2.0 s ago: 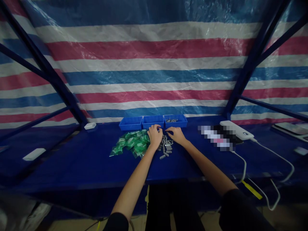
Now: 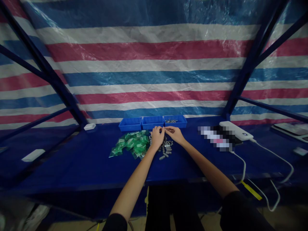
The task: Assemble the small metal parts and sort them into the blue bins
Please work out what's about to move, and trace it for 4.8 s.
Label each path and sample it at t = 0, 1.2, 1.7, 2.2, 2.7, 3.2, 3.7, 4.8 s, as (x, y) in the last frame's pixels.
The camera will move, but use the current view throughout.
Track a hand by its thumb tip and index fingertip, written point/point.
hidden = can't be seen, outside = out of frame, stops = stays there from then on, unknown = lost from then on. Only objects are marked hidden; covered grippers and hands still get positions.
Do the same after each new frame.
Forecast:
small metal part: hidden hidden hidden hidden (170, 140) (170, 140) (171, 140) (168, 130)
right hand: (165, 130)/(163, 129) (168, 131)/(167, 126) (172, 142)/(169, 137) (173, 145)/(170, 140) (172, 142)/(170, 140) (171, 141)/(170, 140) (171, 141)/(171, 140) (169, 131)/(169, 130)

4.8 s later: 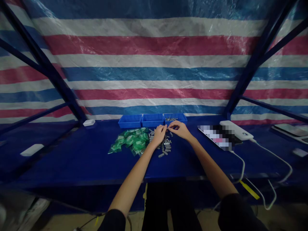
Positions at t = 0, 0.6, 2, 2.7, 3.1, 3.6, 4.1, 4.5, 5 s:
small metal part: hidden hidden hidden (167, 135) (167, 134) (168, 128) (167, 127) (174, 121) (174, 121)
left hand: (166, 126)/(167, 132) (166, 125)/(166, 133) (159, 128)/(160, 129) (160, 128)/(161, 130) (162, 129)/(163, 131) (168, 128)/(167, 133) (167, 127)/(168, 132) (162, 132)/(162, 130) (164, 134)/(164, 135)
right hand: (169, 129)/(168, 128) (167, 129)/(166, 128) (169, 134)/(166, 131) (169, 138)/(166, 135) (170, 137)/(166, 134) (169, 131)/(166, 126) (168, 128)/(167, 126) (173, 121)/(173, 123) (174, 121)/(174, 122)

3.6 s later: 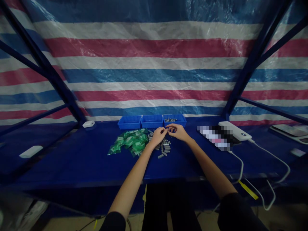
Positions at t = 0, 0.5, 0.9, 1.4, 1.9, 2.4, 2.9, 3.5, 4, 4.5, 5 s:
small metal part: (167, 129) (166, 128) (173, 122) (173, 122) hidden hidden hidden hidden hidden hidden hidden
small metal part: hidden hidden hidden hidden hidden hidden hidden (163, 136) (162, 131) (165, 129) (166, 127)
left hand: (167, 129)/(166, 134) (166, 128)/(167, 133) (161, 133)/(162, 131) (164, 135)/(163, 136) (163, 137)/(164, 137) (163, 137)/(164, 138) (163, 137)/(164, 137) (164, 135)/(163, 136) (163, 131)/(163, 133) (165, 128)/(164, 130) (166, 127)/(164, 130)
right hand: (169, 132)/(166, 127) (168, 129)/(166, 127) (173, 122)/(172, 124) (173, 122)/(173, 123) (173, 122)/(173, 117) (171, 125)/(170, 124) (171, 126)/(170, 124) (171, 126)/(170, 124) (169, 128)/(167, 126) (166, 133)/(165, 129) (167, 128)/(166, 128)

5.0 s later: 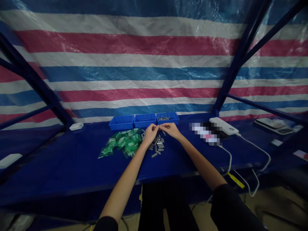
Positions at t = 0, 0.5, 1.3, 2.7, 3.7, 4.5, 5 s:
small metal part: (159, 126) (168, 121) hidden hidden hidden hidden hidden
small metal part: hidden hidden hidden (160, 131) (164, 123) (168, 121) hidden
right hand: (160, 127)/(159, 127) (169, 123)/(168, 122) (163, 141)/(160, 135) (162, 132)/(161, 131) (164, 124)/(163, 124) (168, 121)/(167, 122) (162, 132)/(161, 130)

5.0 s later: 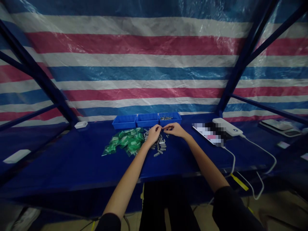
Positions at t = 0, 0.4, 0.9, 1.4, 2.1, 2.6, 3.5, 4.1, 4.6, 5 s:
small metal part: hidden hidden hidden hidden (163, 128) (162, 125) (167, 121) hidden hidden hidden
left hand: (160, 127)/(163, 130) (160, 127)/(163, 130) (160, 127)/(163, 130) (160, 127)/(163, 130) (162, 127)/(163, 131) (161, 124)/(163, 130) (156, 122)/(159, 126) (155, 123)/(158, 126) (162, 125)/(162, 130) (159, 125)/(160, 130)
right hand: (165, 132)/(163, 129) (166, 136)/(165, 133) (165, 135)/(164, 132) (166, 135)/(163, 130) (164, 129)/(162, 129) (163, 126)/(162, 125) (167, 122)/(165, 122) (174, 132)/(173, 128) (165, 128)/(164, 125) (165, 133)/(164, 128)

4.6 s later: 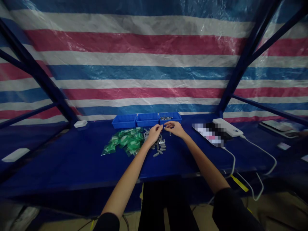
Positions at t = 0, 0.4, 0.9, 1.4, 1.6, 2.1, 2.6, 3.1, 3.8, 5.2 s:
small metal part: hidden hidden hidden (164, 127) (163, 126) (163, 125) (162, 124) (167, 121) hidden hidden
left hand: (162, 125)/(162, 130) (159, 125)/(160, 130) (158, 125)/(160, 129) (165, 129)/(165, 130) (165, 129)/(166, 129) (164, 127)/(164, 127) (161, 125)/(161, 127) (155, 124)/(158, 124) (154, 125)/(158, 125) (163, 124)/(164, 130)
right hand: (165, 128)/(164, 125) (165, 133)/(164, 128) (167, 132)/(164, 131) (164, 125)/(161, 124) (163, 126)/(161, 124) (164, 124)/(162, 122) (163, 126)/(161, 124) (169, 121)/(166, 122) (169, 119)/(169, 113) (164, 127)/(163, 125)

